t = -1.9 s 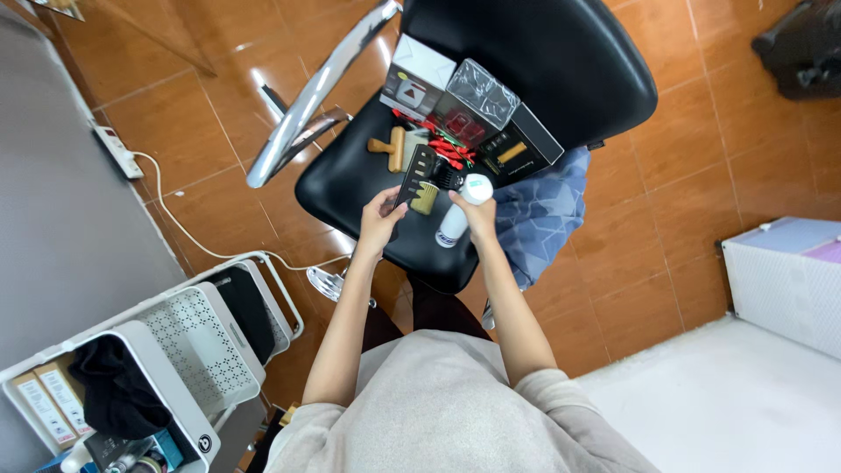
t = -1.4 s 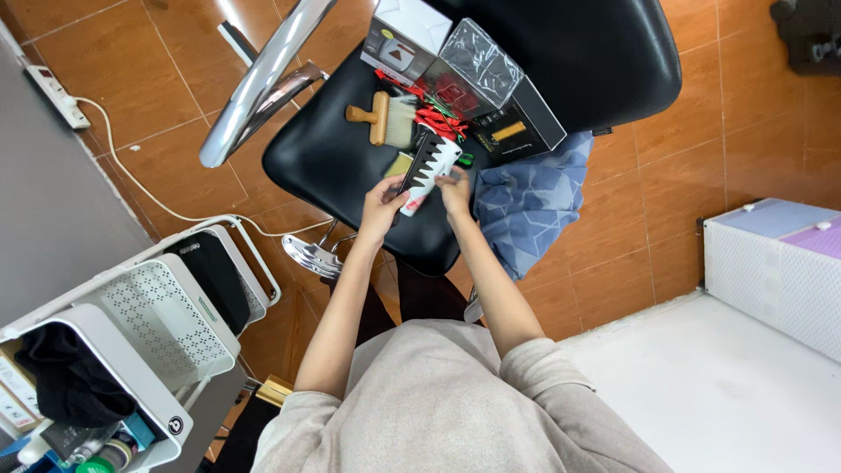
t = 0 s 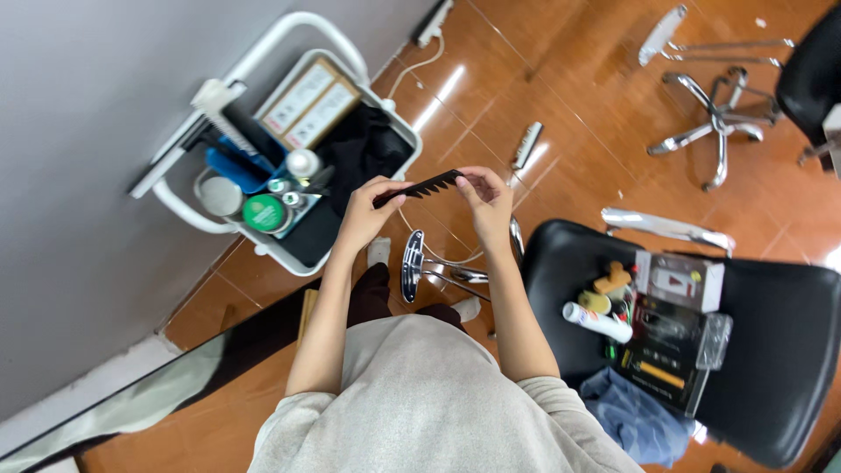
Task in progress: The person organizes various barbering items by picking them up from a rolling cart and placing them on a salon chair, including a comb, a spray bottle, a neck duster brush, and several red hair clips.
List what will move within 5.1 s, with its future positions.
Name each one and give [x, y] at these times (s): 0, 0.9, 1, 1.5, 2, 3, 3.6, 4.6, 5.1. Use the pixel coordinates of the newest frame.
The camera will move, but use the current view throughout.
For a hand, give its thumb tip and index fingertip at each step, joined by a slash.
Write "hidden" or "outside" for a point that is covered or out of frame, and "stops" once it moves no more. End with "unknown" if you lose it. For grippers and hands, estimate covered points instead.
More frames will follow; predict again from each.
black wide-tooth comb: [420, 188] [290, 148] [282, 137] [281, 123] [319, 125] [314, 104] [318, 101] [308, 78] [318, 86]
black cloth: [361, 151] [361, 151] [361, 151] [361, 151] [328, 129] [307, 168] [323, 175] [301, 162] [297, 187]
left hand: [405, 199]/[410, 185] [295, 161]/[290, 153] [292, 159]/[293, 152] [300, 156]/[306, 146] [311, 156]/[323, 142] [293, 162]/[310, 141] [283, 164]/[303, 153] [292, 162]/[306, 157] [287, 171]/[305, 168]
right hand: [460, 181]/[461, 171] [302, 123]/[294, 114] [334, 116]/[331, 99] [374, 125]/[379, 120] [313, 115]/[307, 102] [288, 119]/[285, 111] [269, 133]/[261, 127] [266, 159]/[235, 151] [276, 138]/[245, 125]

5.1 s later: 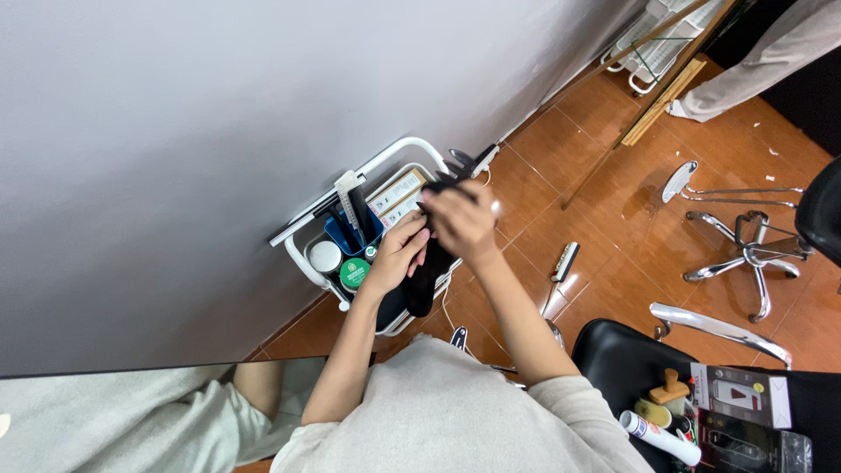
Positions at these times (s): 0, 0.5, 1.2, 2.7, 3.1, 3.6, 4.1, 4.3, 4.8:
black wide-tooth comb: [459, 169] [409, 170] [402, 178] [385, 192] [381, 221] stops
black cloth: [431, 243] [419, 260] [432, 238] [430, 188] [388, 262] stops
left hand: [425, 230]/[436, 230] [374, 201]/[414, 195] [394, 209]/[412, 205] [401, 221]/[384, 202] [436, 209]/[433, 194] [607, 276]/[614, 265] [721, 377]/[726, 370] [732, 410]/[736, 403] [662, 409]/[667, 387]
right hand: [437, 202]/[427, 190] [404, 245]/[395, 234] [440, 183]/[438, 170] [402, 193]/[383, 177] [447, 212]/[439, 190] [606, 291]/[614, 271] [709, 385]/[717, 369] [711, 417]/[717, 406] [708, 402]/[710, 408]

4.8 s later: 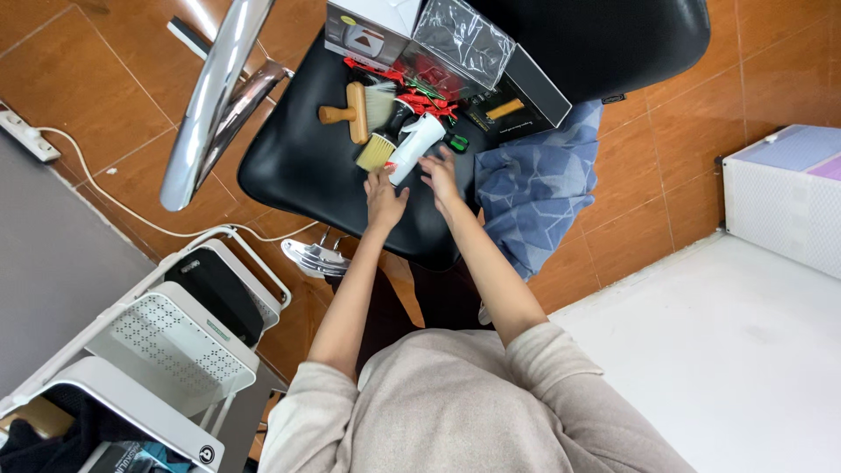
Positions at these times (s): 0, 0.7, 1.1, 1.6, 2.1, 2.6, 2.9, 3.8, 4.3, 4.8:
white spray can: [414, 148] [428, 185] [428, 189] [432, 195] [433, 198] [477, 201] [451, 284] [306, 411] [332, 393] [306, 316]
black clipper guard comb: hidden [430, 136] [430, 136] [428, 131] [413, 139] [305, 220] [255, 270] outside outside [88, 409]
left hand: [406, 190]/[389, 164] [405, 173]/[402, 162] [413, 156]/[395, 124] [428, 155]/[429, 137] [417, 153]/[416, 138] [298, 232]/[273, 213] [236, 288]/[229, 266] outside outside [90, 436]/[65, 420]
right hand: [417, 152]/[439, 135] [422, 166]/[445, 155] [420, 169]/[438, 162] [430, 169]/[433, 170] [443, 167]/[440, 168] [497, 179]/[476, 173] [430, 324]/[429, 283] outside outside [195, 437]/[209, 402]

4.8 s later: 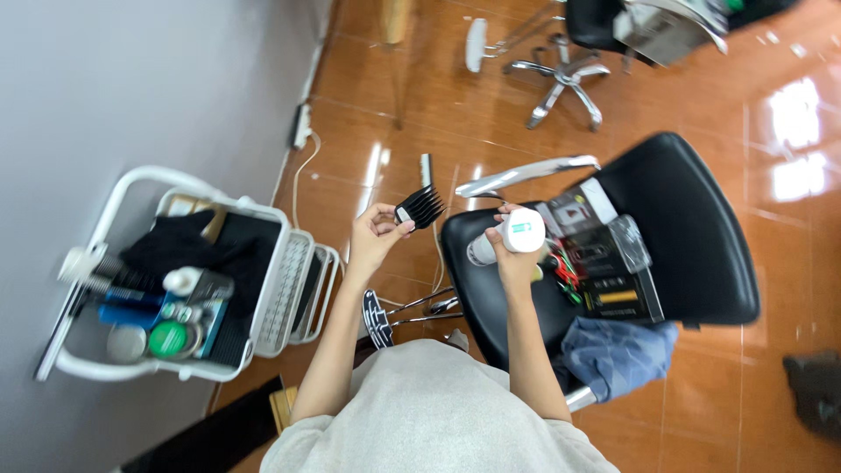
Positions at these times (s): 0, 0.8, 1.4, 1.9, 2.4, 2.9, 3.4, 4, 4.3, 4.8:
white spray can: [507, 238] [237, 295] [222, 340] [225, 403] stops
black clipper guard comb: [419, 208] [138, 311] [118, 326] [262, 236] [463, 256] [530, 257] [536, 262] [524, 247] [515, 241] [490, 229]
black-handled brush with yellow bristles: [528, 239] [528, 239] [528, 239] [528, 239] [528, 239] [528, 239] [536, 253] [575, 264] [596, 246] [533, 288]
left hand: [406, 223]/[398, 212] [148, 324]/[139, 328] [134, 340]/[125, 344] [261, 255]/[253, 251] [451, 263]/[445, 255] [520, 263]/[515, 259] [529, 267]/[522, 265] [514, 251]/[510, 249] [511, 245]/[505, 240] [473, 250]/[467, 238]
right hand: [482, 228]/[502, 211] [195, 325]/[189, 294] [199, 364]/[183, 336] [300, 261]/[301, 237] [489, 278]/[496, 266] [540, 279]/[539, 274] [528, 246]/[539, 259] [577, 261]/[562, 258] [575, 261]/[598, 235] [500, 296]/[548, 265]

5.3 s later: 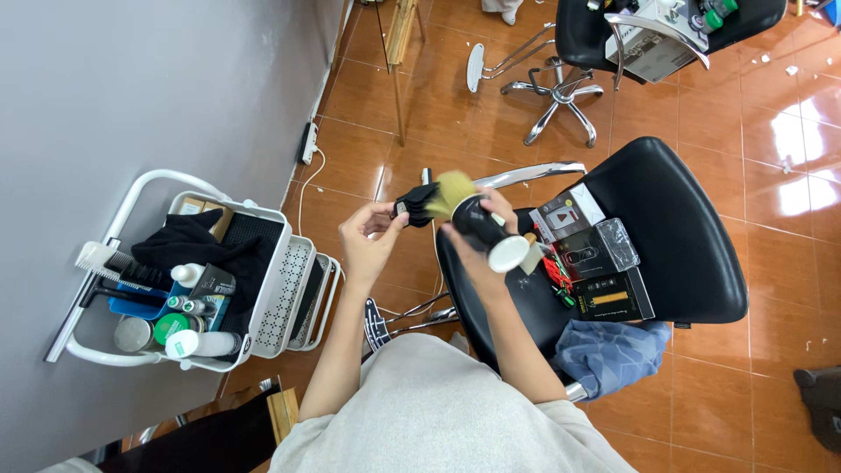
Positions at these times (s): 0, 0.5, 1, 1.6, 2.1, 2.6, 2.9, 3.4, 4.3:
black clipper guard comb: [418, 204] [415, 203] [415, 206] [388, 213] [368, 214] [257, 237] [189, 304] [183, 372] [153, 359]
black-handled brush with yellow bristles: [473, 217] [445, 244] [438, 248] [444, 234] [399, 253] [320, 258] [279, 248] [270, 295] [233, 346]
left hand: [404, 217]/[398, 206] [397, 223]/[392, 210] [386, 224]/[386, 212] [376, 233]/[379, 233] [349, 243]/[351, 242] [252, 275]/[250, 271] [183, 325]/[183, 320] [180, 397]/[171, 397] [141, 383]/[128, 383]
right hand: [434, 238]/[473, 210] [419, 254]/[459, 222] [407, 261]/[444, 228] [406, 251]/[443, 217] [369, 269]/[388, 232] [275, 288]/[278, 246] [234, 283]/[239, 240] [229, 306]/[243, 306] [169, 345]/[159, 335]

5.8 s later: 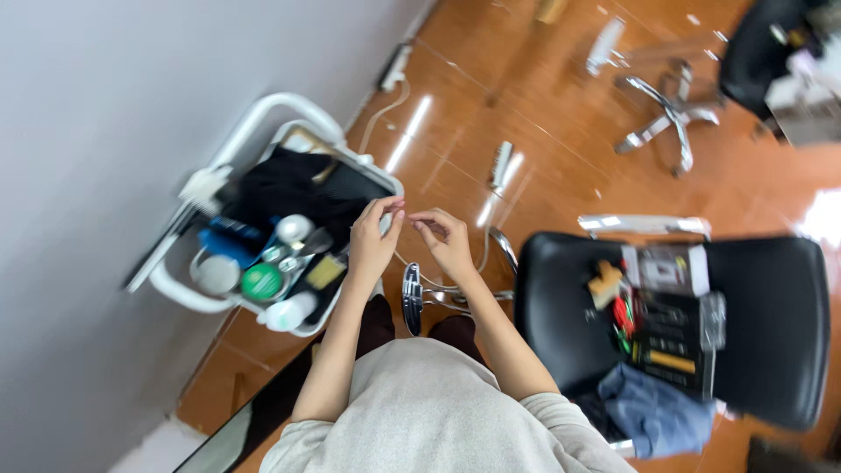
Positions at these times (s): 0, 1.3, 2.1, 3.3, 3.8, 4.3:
wooden neck duster brush: [606, 282] [606, 282] [600, 277] [579, 281] [578, 294] [578, 294]
slim black folding razor: hidden hidden [620, 256] [623, 273] [621, 292] [552, 265]
bunch of red hair clips: [624, 313] [624, 313] [633, 282] [619, 288] stops
left hand: [402, 212]/[399, 198] [646, 316]/[648, 306] [610, 280]/[626, 264] [605, 287]/[616, 266] [620, 296]/[620, 288] [527, 264]/[525, 255]
right hand: [418, 224]/[413, 218] [612, 317]/[621, 310] [626, 269]/[633, 263] [617, 280]/[628, 280] [617, 302]/[624, 295] [569, 270]/[571, 258]

